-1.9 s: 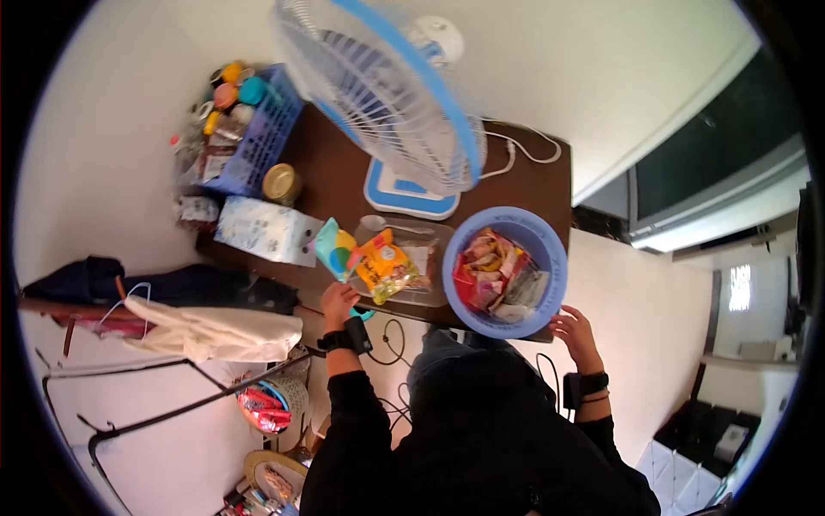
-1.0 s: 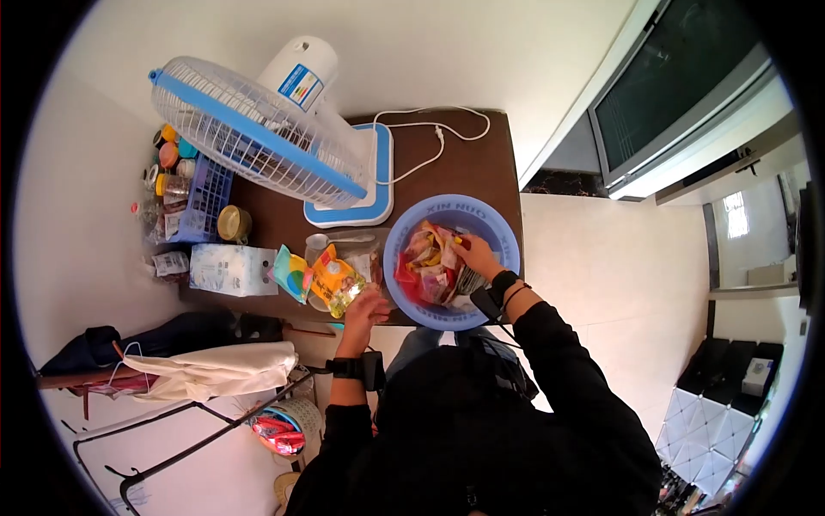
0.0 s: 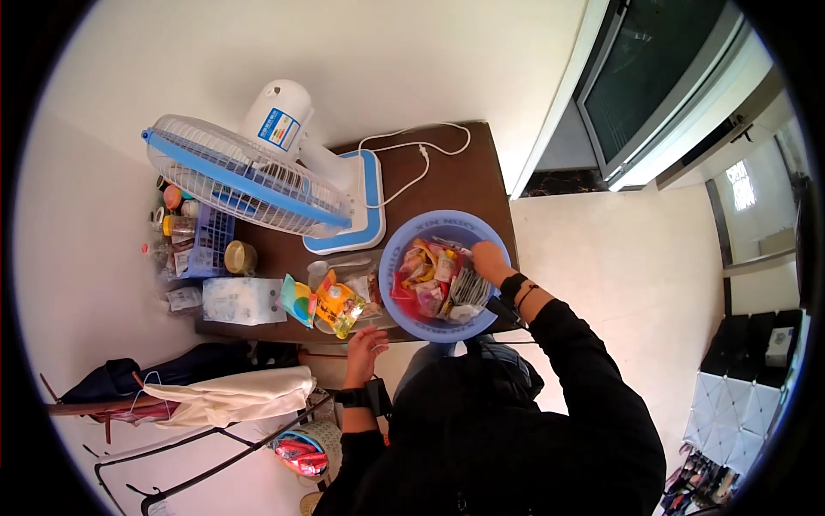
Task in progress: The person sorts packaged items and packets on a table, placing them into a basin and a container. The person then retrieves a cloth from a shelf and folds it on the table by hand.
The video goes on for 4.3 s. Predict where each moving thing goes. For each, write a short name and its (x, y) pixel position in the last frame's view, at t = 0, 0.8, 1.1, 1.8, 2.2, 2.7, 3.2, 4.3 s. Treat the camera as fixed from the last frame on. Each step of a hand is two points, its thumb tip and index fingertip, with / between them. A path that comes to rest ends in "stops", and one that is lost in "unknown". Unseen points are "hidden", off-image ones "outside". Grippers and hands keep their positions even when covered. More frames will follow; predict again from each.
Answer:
thin metal tongs: (454, 245) (469, 224) (498, 204) (463, 207) (481, 217) stops
red plastic bag of snacks: (424, 276) (424, 276) (424, 276) (424, 276) (421, 277) (441, 272) (419, 262) (443, 282)
left hand: (372, 334)/(375, 327) (375, 333)/(378, 327) (369, 339)/(374, 334) (370, 350)/(375, 344) (413, 303)/(401, 292) (418, 295)/(409, 285) (374, 289)/(378, 279) (422, 318)/(402, 283)
right hand: (473, 260)/(477, 258) (503, 224)/(490, 232) (516, 207)/(508, 211) (470, 221)/(477, 205) (432, 272)/(436, 244) (461, 266)/(458, 246) (453, 251)/(447, 235) (498, 256)/(469, 249)

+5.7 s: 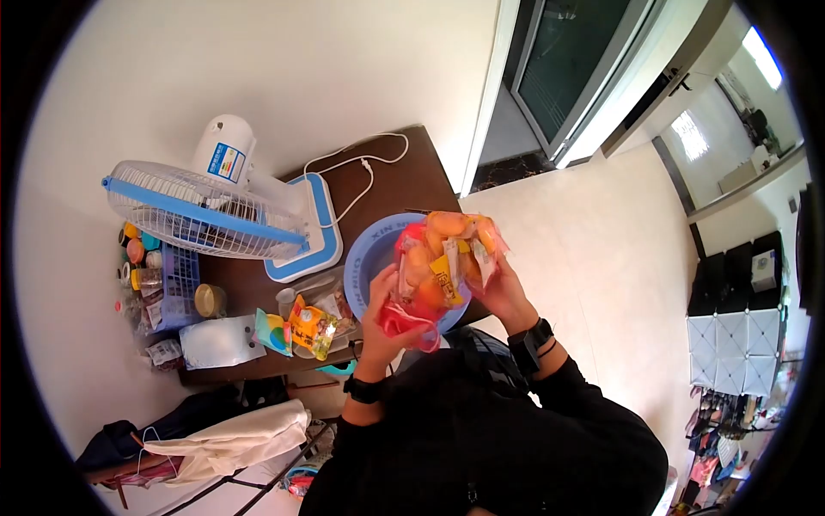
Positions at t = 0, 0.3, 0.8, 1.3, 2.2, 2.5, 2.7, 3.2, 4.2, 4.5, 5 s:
red plastic bag of snacks: (441, 267) (441, 273) (425, 282) (434, 282) (414, 272) (408, 281) (346, 309) (235, 364) (239, 286) (247, 288) (250, 288)
left hand: (428, 326)/(398, 271) (412, 321)/(410, 290) (376, 293)/(374, 272) (403, 312)/(384, 276) (276, 322)/(280, 308) (282, 327)/(260, 311) (246, 348)/(250, 322) (175, 389)/(172, 375) (228, 324)/(231, 322) (271, 344)/(264, 334) (344, 317)/(347, 315)
right hand: (500, 243)/(474, 233) (491, 249)/(461, 239) (496, 279)/(451, 260) (487, 299)/(457, 267) (478, 262)/(455, 258) (474, 260)/(457, 258) (483, 256)/(473, 254) (478, 261)/(471, 259) (472, 274)/(468, 272) (470, 278)/(466, 275) (443, 288)/(437, 276)

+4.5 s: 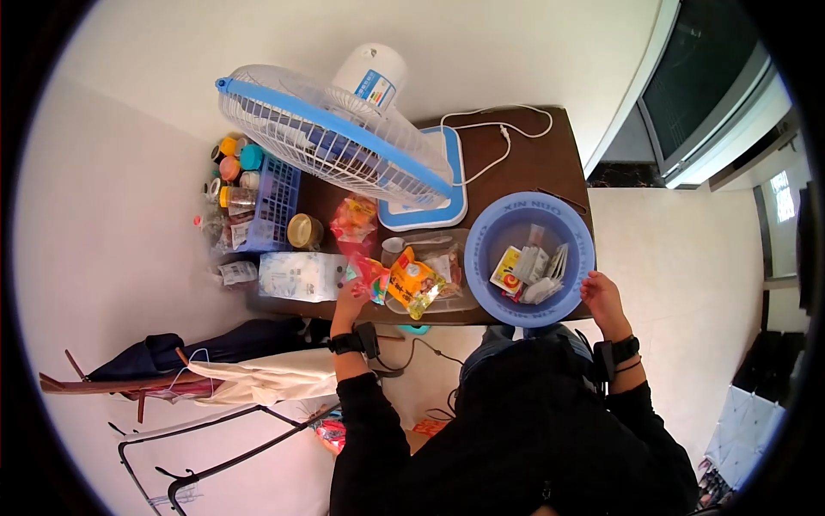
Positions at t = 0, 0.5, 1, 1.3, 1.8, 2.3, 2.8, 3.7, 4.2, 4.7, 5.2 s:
yellow packet with swirl logo: (507, 268) (507, 268) (515, 265) (527, 271) (524, 272) (403, 290) (410, 280) stops
folded strip of white sachets: (531, 264) (531, 264) (532, 264) (541, 268) (548, 268) (548, 262) (547, 265) (622, 288) (609, 283) stops
small white pouch: (540, 290) (540, 290) (540, 290) (540, 290) (540, 290) (540, 290) (540, 290) (540, 290) (544, 280) (535, 269) (547, 266)
left hand: (368, 292)/(363, 279) (461, 283)/(463, 282) (511, 268)/(501, 257) (525, 278)/(524, 275) (516, 280)/(513, 279) (396, 301)/(392, 291) (425, 304)/(413, 289) (537, 286)/(534, 282) (539, 302)/(531, 300) (523, 277)/(520, 274) (544, 281)/(538, 264)
right hand: (593, 278)/(590, 274) (565, 280)/(563, 267) (548, 293)/(543, 281) (547, 285)/(555, 267) (555, 269)/(563, 250) (548, 268)/(564, 242) (551, 271)/(561, 248) (634, 293)/(642, 285) (622, 288)/(630, 278) (623, 290)/(633, 279) (626, 293)/(636, 284)

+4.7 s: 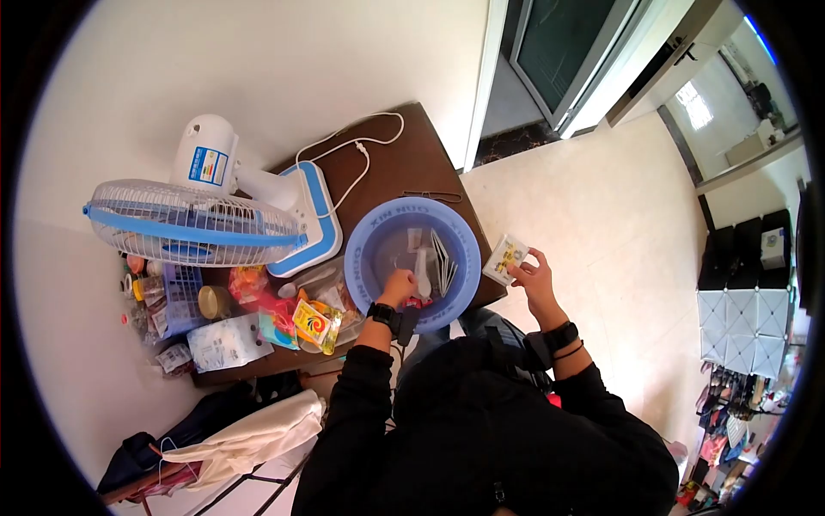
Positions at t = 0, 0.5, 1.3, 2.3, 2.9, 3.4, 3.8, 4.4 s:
folded strip of white sachets: (505, 259) (511, 261) (514, 265) (517, 271) (505, 269) (491, 252) (439, 273) (406, 287)
small white pouch: (421, 272) (436, 263) (437, 262) (434, 265) (442, 255) (439, 258) hidden hidden
left hand: (415, 282)/(412, 281) (439, 279)/(429, 264) (433, 264)/(431, 252) (416, 253)/(413, 238) (447, 267)/(442, 258) (439, 271)/(438, 260) (435, 276)/(433, 258) (391, 303)/(384, 284)
right hand: (510, 266)/(523, 250) (517, 267)/(529, 253) (518, 272)/(531, 259) (521, 278)/(533, 264) (508, 277)/(521, 260) (492, 259)/(504, 238) (445, 280)/(448, 249) (423, 270)/(414, 268)

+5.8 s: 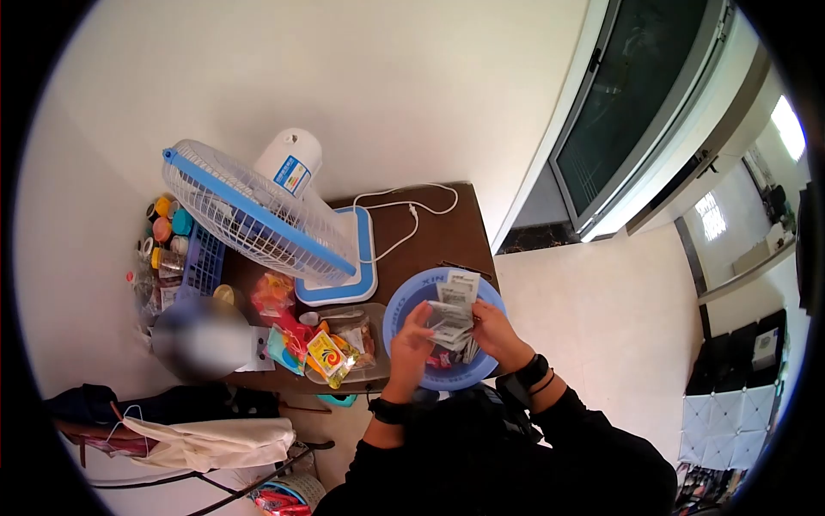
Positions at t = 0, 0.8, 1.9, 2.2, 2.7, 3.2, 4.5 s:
folded strip of white sachets: (452, 310) (486, 294) (502, 298) (492, 307) (473, 334) (468, 340) (479, 325)
left hand: (435, 339)/(432, 335) (423, 343)/(422, 307) (423, 356)/(425, 326) (433, 351)/(437, 319) (437, 338)/(460, 324) (447, 363)/(452, 331) (481, 339)/(477, 317)
right hand: (469, 305)/(457, 302) (541, 265)/(534, 255) (568, 266)/(558, 253) (547, 288)/(531, 274) (503, 324)/(483, 315) (480, 340)/(480, 322) (517, 338)/(513, 336)

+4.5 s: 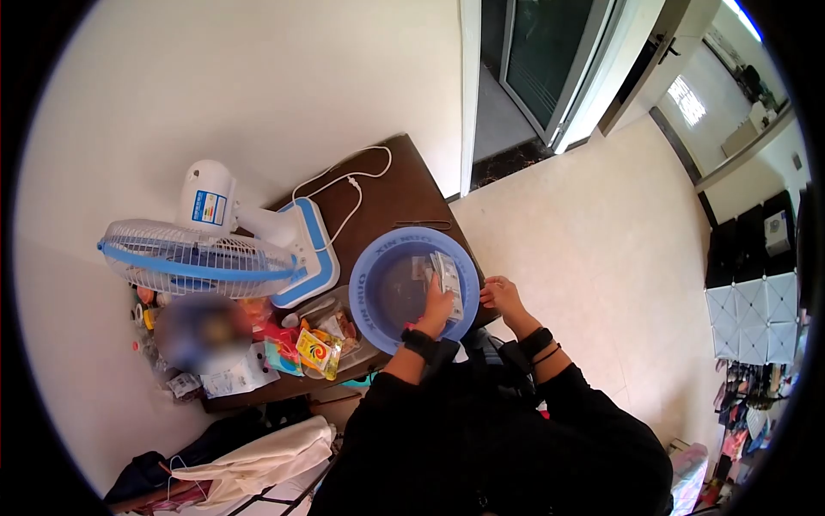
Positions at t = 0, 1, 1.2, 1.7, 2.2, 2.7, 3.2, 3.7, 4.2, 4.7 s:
folded strip of white sachets: (446, 280) (447, 277) (444, 278) (470, 306) (462, 288) (466, 294) (459, 299) (450, 295) (438, 286) (443, 275)
left hand: (452, 294)/(443, 272) (454, 306)/(458, 291) (450, 305)/(457, 296) (452, 316)/(455, 282) (458, 302)/(458, 295) (451, 314)/(448, 298) (447, 317)/(435, 298) (441, 310)/(434, 293) (446, 313)/(440, 291) (452, 307)/(455, 289)
right hand: (488, 284)/(485, 282) (453, 288)/(460, 270) (453, 284)/(460, 264) (465, 291)/(458, 286) (454, 280)/(451, 286) (466, 283)/(470, 274) (463, 291)/(470, 279) (454, 286)/(462, 274) (449, 286)/(449, 276) (507, 290)/(506, 280)

